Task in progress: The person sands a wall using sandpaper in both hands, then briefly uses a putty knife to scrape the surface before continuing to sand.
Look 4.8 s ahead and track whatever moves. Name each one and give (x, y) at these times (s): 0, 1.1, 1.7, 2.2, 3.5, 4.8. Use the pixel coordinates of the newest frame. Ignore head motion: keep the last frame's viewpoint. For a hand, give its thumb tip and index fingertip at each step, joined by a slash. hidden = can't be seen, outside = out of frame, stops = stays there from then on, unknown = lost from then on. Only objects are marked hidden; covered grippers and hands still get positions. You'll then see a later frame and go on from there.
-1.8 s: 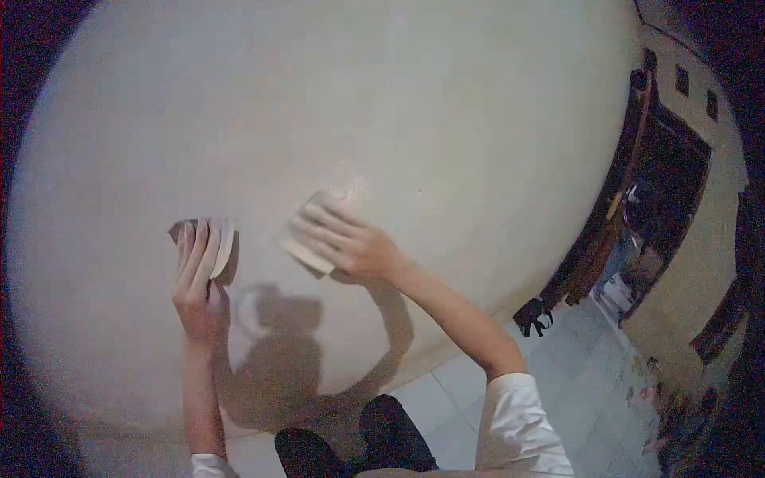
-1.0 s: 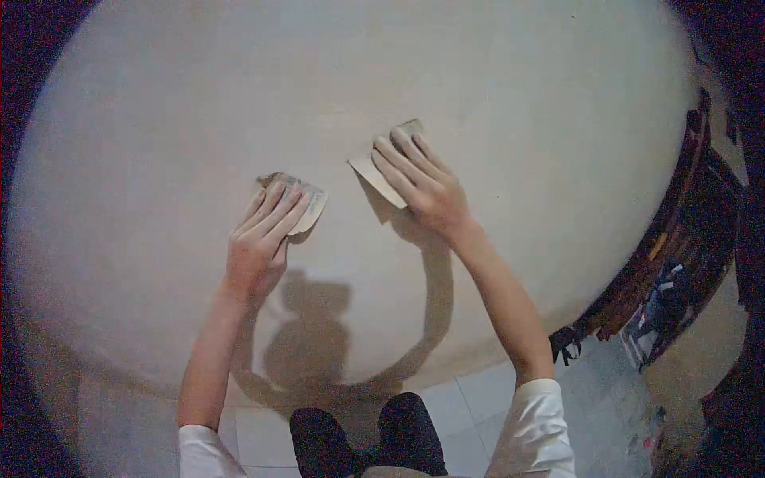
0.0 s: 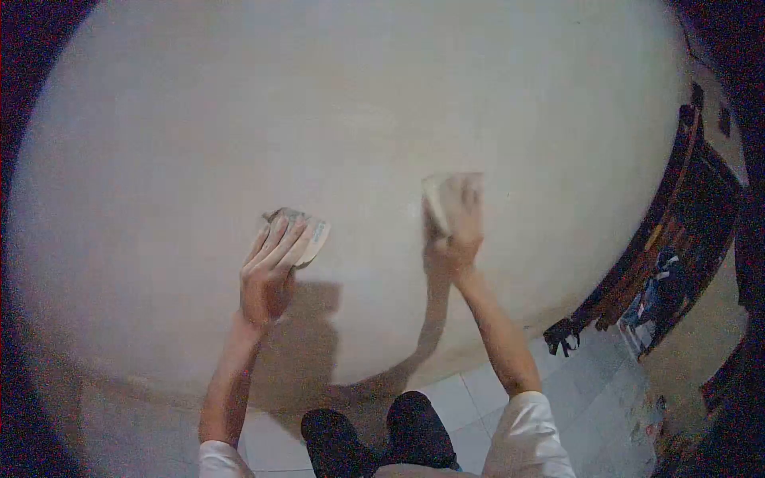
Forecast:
worn sandpaper with printed backing: (298, 237) (299, 273) (298, 253) (292, 248) (302, 257) (290, 250)
folded pale sandpaper sheet: (452, 203) (416, 153) (412, 188) (372, 176) (376, 142) (353, 166)
left hand: (289, 256)/(307, 230) (305, 291)/(306, 269) (303, 268)/(302, 249) (294, 265)/(295, 247) (305, 272)/(307, 255) (288, 280)/(298, 245)
right hand: (436, 218)/(437, 189) (432, 170)/(411, 142) (431, 191)/(411, 167) (385, 203)/(358, 181) (396, 164)/(360, 148) (370, 209)/(337, 177)

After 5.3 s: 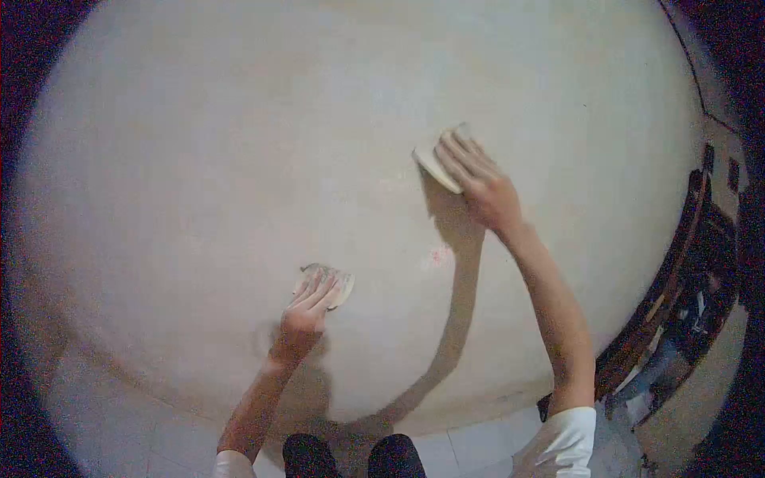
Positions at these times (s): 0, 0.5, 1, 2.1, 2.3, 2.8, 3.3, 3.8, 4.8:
worn sandpaper with printed backing: (325, 286) (307, 252) (310, 265) (300, 217) (293, 224) (303, 231) (293, 128) (305, 199) (309, 220)
folded pale sandpaper sheet: (446, 158) (394, 171) (438, 163) (486, 46) (493, 46) (472, 72) (429, 95) (448, 114) (377, 185)
left hand: (321, 301)/(334, 283) (297, 271)/(319, 249) (303, 283)/(322, 263) (297, 233)/(315, 212) (298, 239)/(303, 222) (304, 246)/(314, 226) (285, 157)/(310, 128) (296, 217)/(319, 198) (305, 232)/(322, 221)
right hand: (461, 176)/(437, 147) (400, 195)/(382, 169) (432, 187)/(425, 156) (500, 72)/(482, 37) (500, 72)/(486, 40) (485, 89)/(469, 60) (440, 116)/(424, 86) (444, 140)/(438, 109) (395, 193)/(383, 169)

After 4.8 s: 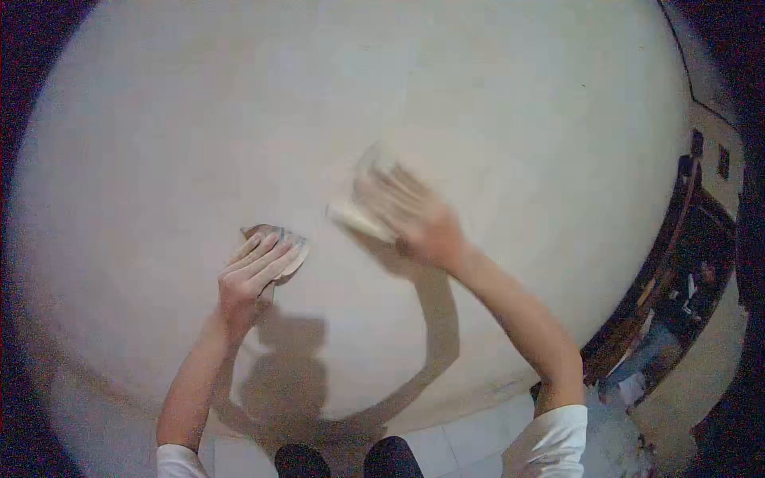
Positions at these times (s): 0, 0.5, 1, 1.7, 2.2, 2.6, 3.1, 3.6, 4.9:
worn sandpaper with printed backing: (276, 249) (294, 247) (281, 258) (285, 257) (286, 253) (275, 258) (277, 261) (150, 238) (185, 282)
folded pale sandpaper sheet: (367, 196) (400, 175) (373, 245) (447, 128) (356, 212) (340, 234) (354, 196) (450, 118) (356, 56)
left hand: (273, 265)/(295, 249) (287, 257)/(308, 244) (286, 277)/(295, 254) (284, 271)/(298, 255) (281, 266)/(301, 248) (269, 274)/(289, 253) (275, 277)/(292, 253) (169, 255)/(169, 231) (179, 302)/(191, 278)
right hand: (390, 205)/(375, 174) (411, 201)/(397, 170) (394, 260)/(374, 243) (455, 154)/(446, 120) (372, 234)/(347, 210) (351, 266)/(320, 241) (373, 218)/(341, 201) (459, 153)/(441, 106) (350, 98)/(343, 34)

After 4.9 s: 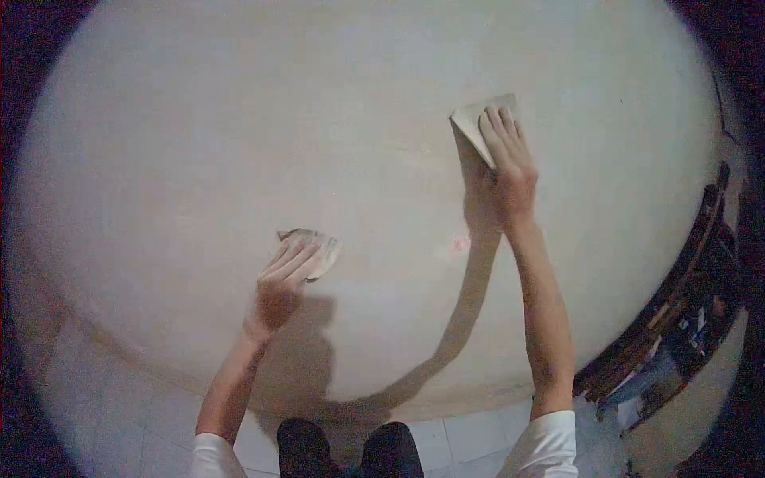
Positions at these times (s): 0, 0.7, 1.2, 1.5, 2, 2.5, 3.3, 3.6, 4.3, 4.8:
worn sandpaper with printed backing: (310, 252) (352, 259) (358, 259) (360, 257) (330, 263) (311, 264) (267, 210) (308, 290) (214, 268) (304, 285)
folded pale sandpaper sheet: (485, 127) (460, 191) (501, 157) (436, 237) (453, 246) (467, 239) (473, 305) (474, 326) (442, 325) (426, 319)
left hand: (300, 268)/(316, 249) (351, 270)/(358, 255) (355, 270)/(366, 258) (354, 268)/(363, 255) (321, 274)/(336, 259) (309, 276)/(320, 256) (282, 239)/(292, 212) (305, 303)/(319, 285) (233, 285)/(220, 267) (299, 293)/(309, 275)
right hand: (473, 150)/(483, 112) (465, 208)/(457, 191) (497, 171)/(500, 145) (445, 254)/(428, 238) (461, 269)/(448, 247) (465, 257)/(467, 234) (463, 315)/(470, 294) (464, 337)/(473, 313) (432, 338)/(441, 314) (418, 327)/(423, 309)

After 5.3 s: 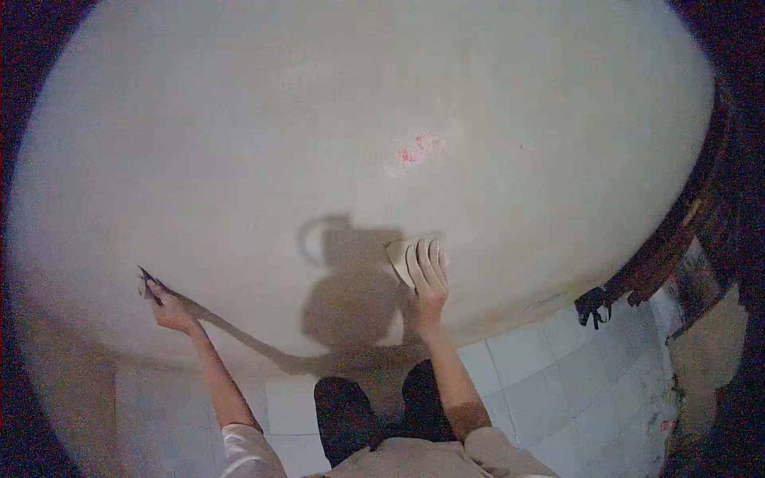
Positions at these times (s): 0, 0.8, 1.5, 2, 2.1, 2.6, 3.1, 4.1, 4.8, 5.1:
worn sandpaper with printed backing: (147, 284) (171, 307) (135, 364) (172, 335) (133, 341) (185, 365) (212, 392) (104, 469) outside hidden
folded pale sandpaper sheet: (415, 259) (419, 280) (412, 326) (420, 312) (427, 304) (428, 322) (505, 278) (541, 334) outside outside
left hand: (153, 283)/(153, 285) (184, 305)/(177, 300) (148, 360)/(137, 348) (182, 345)/(170, 325) (143, 341)/(136, 328) (200, 371)/(178, 351) (217, 412)/(218, 379) (117, 472)/(102, 451) outside unknown
right hand: (404, 269)/(410, 247) (412, 289)/(413, 269) (402, 337)/(406, 310) (413, 324)/(411, 296) (418, 318)/(417, 287) (423, 338)/(418, 308) (472, 304)/(466, 274) (520, 361)/(529, 340) outside outside

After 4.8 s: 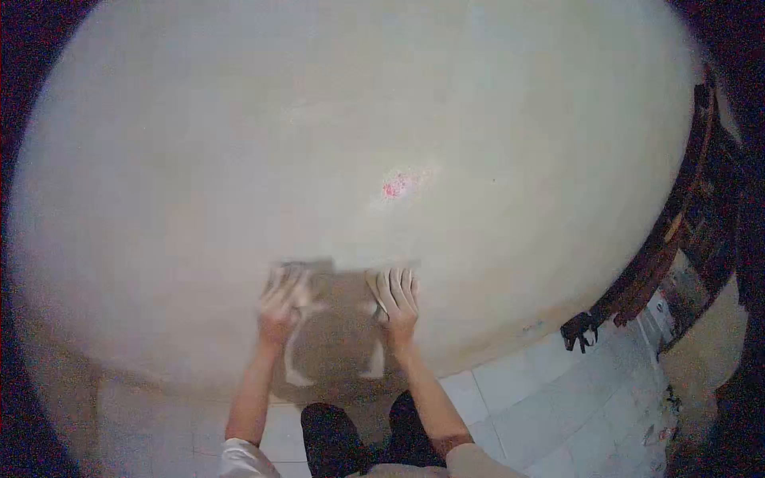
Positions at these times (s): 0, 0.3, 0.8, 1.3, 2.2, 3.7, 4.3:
worn sandpaper with printed backing: (289, 286) (129, 304) (125, 287) (145, 271) (218, 190) (144, 242) (216, 228)
folded pale sandpaper sheet: (393, 287) (396, 294) (406, 301) (403, 289) (418, 234) (424, 247) (422, 236)
left hand: (293, 297)/(298, 277) (141, 304)/(134, 298) (141, 289)/(129, 273) (159, 273)/(147, 259) (228, 194)/(221, 184) (161, 247)/(153, 242) (220, 232)/(221, 215)
right hand: (381, 293)/(381, 273) (384, 306)/(381, 285) (399, 315)/(391, 290) (396, 301)/(390, 275) (411, 244)/(407, 225) (418, 260)/(413, 241) (417, 248)/(414, 225)

